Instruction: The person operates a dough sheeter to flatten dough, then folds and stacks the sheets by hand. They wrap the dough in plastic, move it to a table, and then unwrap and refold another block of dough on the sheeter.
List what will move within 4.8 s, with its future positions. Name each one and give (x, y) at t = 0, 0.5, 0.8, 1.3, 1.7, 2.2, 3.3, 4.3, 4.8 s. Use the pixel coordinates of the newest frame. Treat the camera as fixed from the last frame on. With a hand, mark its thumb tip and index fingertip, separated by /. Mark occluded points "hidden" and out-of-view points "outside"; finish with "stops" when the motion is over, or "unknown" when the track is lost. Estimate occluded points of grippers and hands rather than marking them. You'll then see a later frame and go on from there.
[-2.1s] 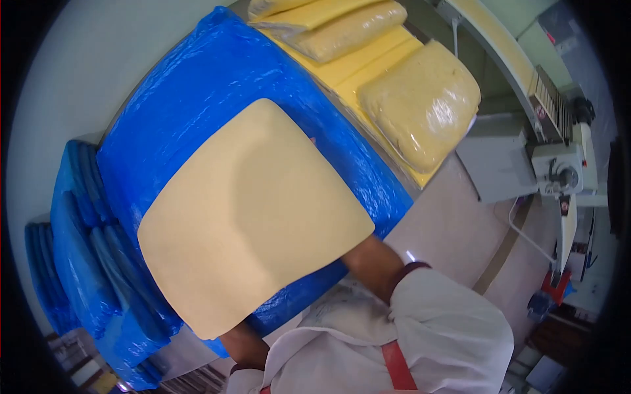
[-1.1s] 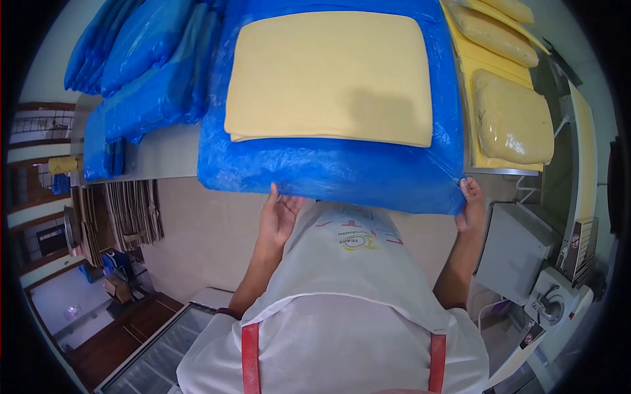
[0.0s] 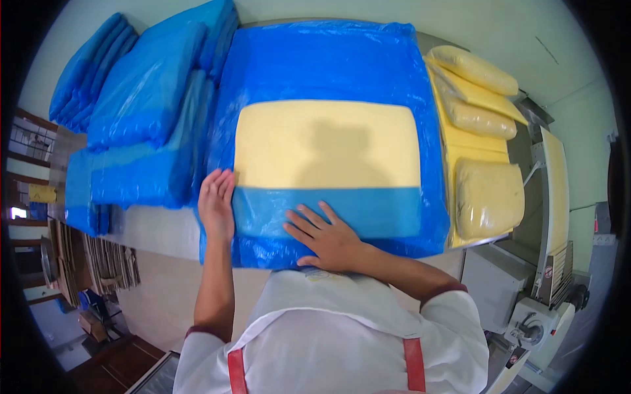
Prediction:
folded pale dough sheet: (327, 165) (327, 165) (327, 165) (327, 165) (327, 165) (327, 165) (314, 174) (183, 318) (107, 292)
blue plastic wrapping sheet: (327, 202) (317, 107) (316, 94) (327, 204) (323, 204) (316, 184) (299, 173) (165, 339) (96, 300)
left hand: (219, 184)/(223, 170) (272, 191)/(250, 159) (271, 197)/(250, 164) (223, 252)/(252, 224) (223, 302)/(223, 293) (189, 253)/(182, 244) (247, 176)/(242, 169) (151, 360)/(144, 339) (95, 323)/(92, 309)
right hand: (304, 251)/(294, 214) (348, 63)/(342, 59) (389, 3)/(388, 7) (372, 342)/(365, 335) (423, 279)/(419, 263) (503, 240)/(506, 234) (409, 160)/(403, 151) (259, 345)/(273, 301) (128, 293)/(132, 257)

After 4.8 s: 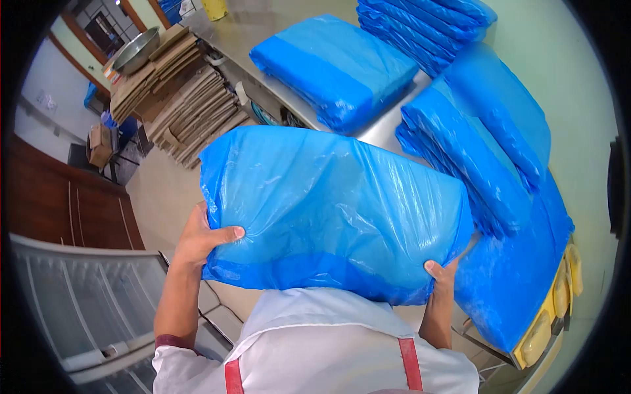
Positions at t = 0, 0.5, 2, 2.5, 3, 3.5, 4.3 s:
folded pale dough sheet: (330, 212) (327, 36) (327, 41) (320, 60) (316, 54) (334, 6) (347, 54)
blue plastic wrapping sheet: (330, 215) (322, 22) (321, 37) (314, 57) (313, 57) (333, 9) (345, 54)
left hand: (247, 232)/(240, 195) (270, 10)/(276, 13) (267, 50)/(278, 66) (253, 62)/(273, 73) (240, 42)/(257, 47) outside (311, 3)/(323, 9)
right hand: (429, 262)/(446, 227) (399, 64)/(421, 69) (358, 17)/(370, 21) (318, 22)/(339, 15) (324, 100)/(345, 111) (404, 58)/(440, 65) (423, 58)/(415, 59)

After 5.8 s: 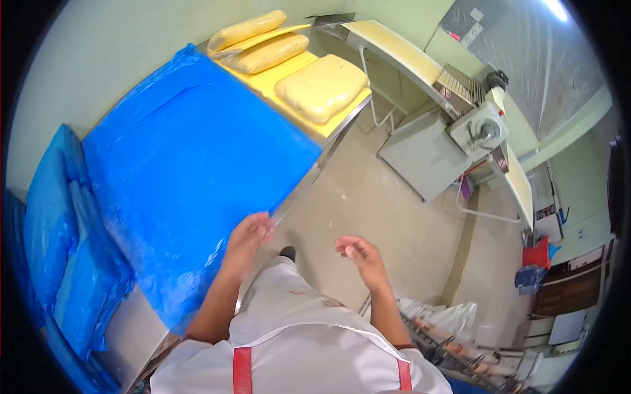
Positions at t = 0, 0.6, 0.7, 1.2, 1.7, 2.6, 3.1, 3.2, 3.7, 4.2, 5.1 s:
thick yellow dough block: (321, 88) (328, 83) (329, 80) (328, 79) (374, 47) hidden hidden hidden hidden hidden hidden
thick yellow dough block: (246, 31) (246, 31) (246, 31) (246, 31) (246, 31) (250, 32) (245, 33) (249, 22) (311, 54) (314, 88) (303, 90)
clear plastic cling film: (321, 88) (327, 84) (328, 82) (328, 85) (372, 53) hidden hidden hidden hidden hidden hidden
left hand: (261, 227)/(265, 217) (300, 84)/(298, 91) (305, 76)/(300, 84) (301, 99)/(289, 107) (364, 39)/(354, 42) (224, 20)/(218, 31) (225, 22)/(216, 28) (230, 9)/(219, 15) (296, 31)/(278, 38) (306, 78)/(293, 82) (333, 96)/(327, 101)
right hand: (347, 249)/(341, 241) (356, 69)/(356, 67) (349, 66)/(348, 67) (348, 60)/(340, 65) (390, 60)/(385, 61) (291, 10)/(286, 18) (270, 8)/(265, 12) outside/(272, 2) (341, 28)/(327, 27) (324, 43)/(318, 44) (303, 58)/(288, 59)

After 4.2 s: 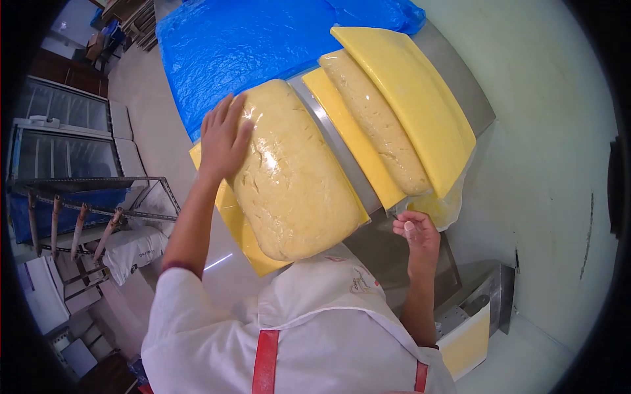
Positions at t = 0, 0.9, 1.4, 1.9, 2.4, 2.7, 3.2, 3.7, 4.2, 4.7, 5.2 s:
thick yellow dough block: hidden hidden hidden hidden (422, 393) (422, 393) (422, 393) (422, 393) outside (392, 393) (388, 379)
thick yellow dough block: (291, 172) (298, 157) (310, 170) (310, 170) (310, 170) (310, 170) (310, 170) (310, 170) hidden hidden hidden
flat yellow butter slab: (412, 103) (412, 103) (412, 103) (405, 110) (410, 115) (342, 127) (358, 149) (432, 340) hidden hidden hidden
left hand: (245, 122)/(236, 98) (250, 189)/(228, 163) (321, 48)/(309, 40) (317, 26)/(320, 29) (366, 54)/(364, 57) (321, 53)/(325, 59) (342, 44)/(330, 39) (429, 330)/(449, 319) (425, 385)/(422, 381) (430, 374)/(429, 373) (438, 391)/(436, 389)
right hand: (394, 228)/(396, 214) (329, 148)/(337, 122) (470, 173)/(473, 163) (415, 179)/(431, 164) (436, 179)/(440, 173) (280, 282)/(276, 273) (369, 213)/(372, 199) outside/(399, 393) outside outside outside

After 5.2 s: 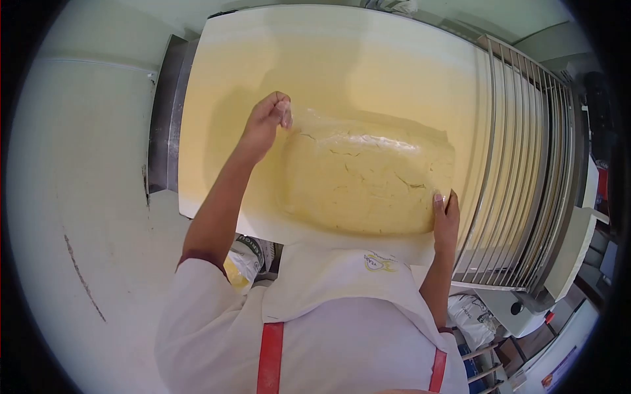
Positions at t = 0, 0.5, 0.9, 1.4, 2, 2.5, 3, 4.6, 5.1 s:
thick yellow dough block: (367, 177) (361, 181) (361, 181) (361, 181) (361, 181) (361, 181) (383, 171) (382, 153) (382, 153)
clear plastic cling film: (357, 158) (342, 180) (332, 168) (341, 175) (405, 268) (526, 277) outside (293, 214) (260, 207)
left hand: (285, 104)/(288, 115) (295, 134)/(291, 140) (285, 148)/(278, 162) (292, 176)/(286, 191) (362, 269)/(345, 275) (491, 288)/(503, 272) (339, 230)/(333, 220) (281, 153)/(282, 166) (236, 133)/(238, 162)
right hand: (437, 196)/(447, 185) (320, 123)/(320, 120) (332, 137)/(351, 135) (377, 117)/(401, 126) (432, 192)/(441, 179) (519, 239)/(516, 236) (326, 5)/outside (482, 220)/(483, 209) (453, 200)/(453, 178)

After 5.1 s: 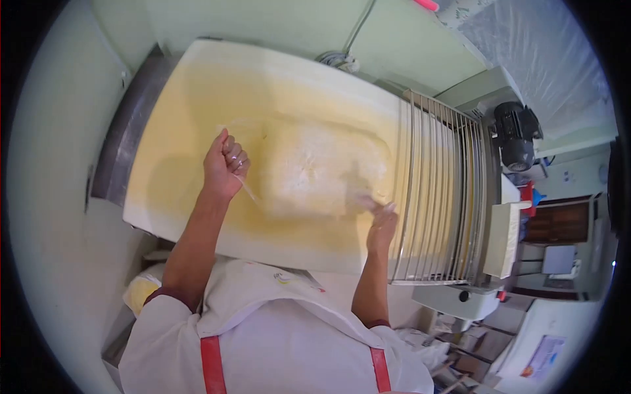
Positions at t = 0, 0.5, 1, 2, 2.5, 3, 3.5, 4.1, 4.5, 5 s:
thick yellow dough block: (323, 167) (343, 160) (312, 177) (312, 177) (312, 169) (311, 170) (313, 176) (320, 175) (315, 176) (326, 179)
clear plastic cling film: (244, 184) (441, 176) (166, 199) hidden hidden hidden hidden hidden hidden hidden
left hand: (224, 129)/(221, 152) (466, 128)/(457, 141) (70, 229)/(76, 239) (132, 264)/(128, 255) (288, 120)/(286, 102) (291, 155)/(295, 127) (335, 134)/(336, 110) (341, 172)/(342, 142) (376, 154)/(375, 129) (379, 186)/(378, 157)
right hand: (388, 196)/(385, 184) (414, 182)/(399, 158) (276, 189)/(281, 161) (187, 259)/(184, 245) (257, 141)/(264, 106) (252, 166)/(268, 132) (297, 146)/(311, 114) (302, 186)/(316, 153) (342, 167)/(355, 134) (345, 196)/(359, 163)

